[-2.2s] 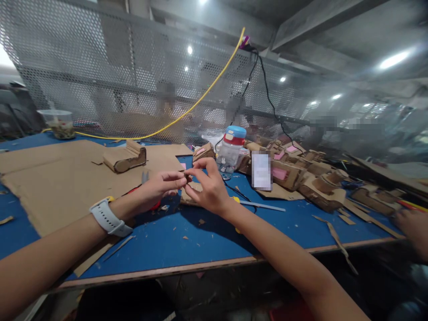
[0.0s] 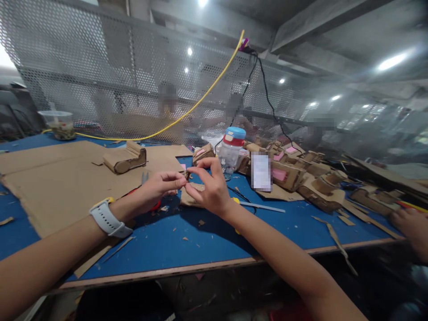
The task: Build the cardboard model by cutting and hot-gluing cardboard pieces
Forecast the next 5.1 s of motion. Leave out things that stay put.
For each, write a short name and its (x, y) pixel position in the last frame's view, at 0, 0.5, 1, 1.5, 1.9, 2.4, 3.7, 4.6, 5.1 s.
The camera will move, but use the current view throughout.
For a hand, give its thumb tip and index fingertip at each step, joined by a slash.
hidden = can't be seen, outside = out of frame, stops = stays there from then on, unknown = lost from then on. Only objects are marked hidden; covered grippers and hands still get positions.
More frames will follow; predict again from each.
small cardboard piece: (186, 176) (185, 175) (184, 176) (183, 177) (183, 177) (184, 175) (185, 178) (182, 185) (183, 186)
left hand: (192, 182)/(184, 187) (191, 179)/(185, 183) (189, 182)/(182, 185) (184, 182)/(179, 182) (184, 182)/(179, 182) (185, 177)/(183, 174) (185, 180)/(181, 182) (182, 193)/(186, 184) (186, 198)/(184, 189)
right hand: (188, 180)/(185, 172) (189, 180)/(184, 169) (189, 175)/(189, 169) (183, 179)/(187, 176) (184, 180)/(186, 179) (186, 176)/(188, 174) (185, 180)/(187, 180) (181, 186)/(184, 186) (181, 186)/(182, 187)

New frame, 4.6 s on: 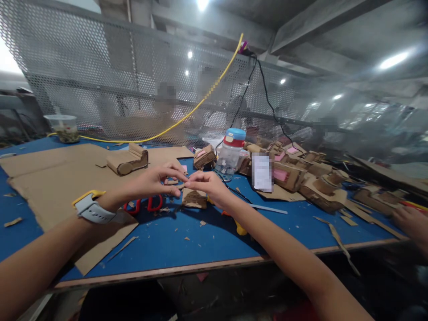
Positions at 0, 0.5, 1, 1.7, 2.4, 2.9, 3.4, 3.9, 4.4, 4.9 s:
left hand: (184, 193)/(188, 185) (187, 199)/(186, 189) (191, 203)/(187, 191) (189, 201)/(190, 187) (187, 185)/(187, 177) (186, 185)/(184, 182) (185, 186)/(180, 182) (187, 185)/(181, 182) (188, 187)/(187, 187) (188, 195)/(182, 180)
right hand: (183, 186)/(186, 187) (183, 187)/(184, 188) (183, 190)/(186, 190) (185, 188)/(188, 187) (187, 180)/(187, 180) (184, 184)/(187, 183) (182, 184)/(187, 184) (184, 183)/(189, 185) (187, 178)/(188, 181) (184, 184)/(186, 189)

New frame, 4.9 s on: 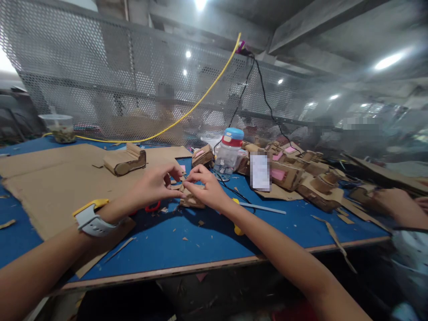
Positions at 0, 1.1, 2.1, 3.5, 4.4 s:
yellow hot glue gun: (236, 214) (236, 214) (236, 214) (223, 208) (231, 198)
left hand: (186, 195)/(180, 180) (179, 196)/(183, 187) (185, 188)/(189, 177) (168, 219)/(175, 206) (129, 142)/(126, 141)
right hand: (182, 184)/(184, 189) (176, 192)/(176, 190) (179, 184)/(184, 185) (227, 207)/(241, 215) (223, 206)/(222, 197)

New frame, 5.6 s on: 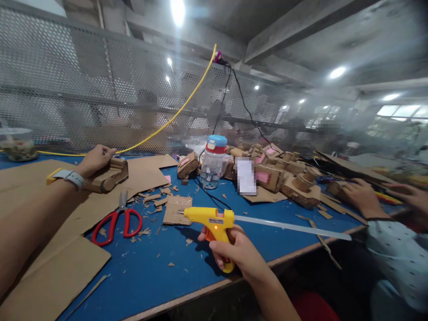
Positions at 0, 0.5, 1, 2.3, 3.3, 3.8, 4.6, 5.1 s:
yellow hot glue gun: (215, 226) (216, 229) (215, 231) (215, 234) (229, 220) stops
cardboard model with round end: (107, 176) (105, 177) (105, 179) (107, 169) (126, 293) (141, 260) (148, 297) (147, 248)
left hand: (117, 151)/(113, 155) (112, 146)/(110, 149) (112, 144)/(114, 154) (91, 99)/(110, 116) (163, 178)/(168, 196) (158, 177)/(162, 191) (197, 228)/(193, 239) (184, 193)/(180, 206)
right hand: (206, 244)/(203, 236) (205, 248)/(204, 243) (203, 253)/(201, 246) (203, 255)/(201, 243) (216, 234)/(214, 225) stops

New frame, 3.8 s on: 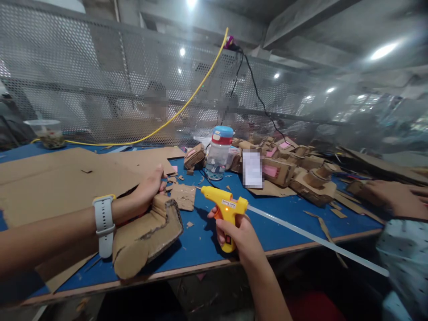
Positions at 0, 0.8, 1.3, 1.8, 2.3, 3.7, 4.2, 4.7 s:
yellow hot glue gun: (226, 206) (227, 206) (227, 207) (230, 206) (236, 204) (244, 277) (214, 282) (213, 286)
cardboard model with round end: (147, 236) (149, 263) (151, 225) (153, 211) (161, 198) (167, 221) (164, 228) (163, 228)
left hand: (164, 165)/(167, 178) (194, 210)/(192, 220) (185, 180)/(182, 192) (193, 183)/(187, 186) (205, 228)/(204, 215) (193, 214)/(181, 207) (192, 221)/(181, 211) (192, 222)/(180, 211)
right hand: (213, 219)/(212, 212) (214, 217)/(214, 211) (215, 217)/(214, 211) (218, 215)/(217, 209) (223, 212)/(222, 207) (214, 284)/(215, 281) (184, 293)/(200, 289) (183, 297)/(202, 298)

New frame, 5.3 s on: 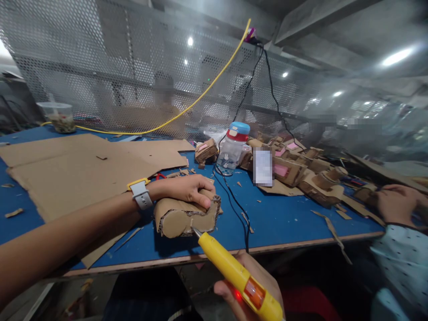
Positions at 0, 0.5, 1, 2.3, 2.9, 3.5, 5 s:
yellow hot glue gun: (239, 276) (242, 277) (242, 277) (246, 271) (243, 267) (244, 274) (246, 272)
right hand: (217, 284)/(227, 284) (217, 290)/(224, 282) (217, 284)/(231, 290) (221, 268)/(225, 274) (215, 267)/(234, 281) (216, 274)/(228, 281) (218, 271)/(230, 283)

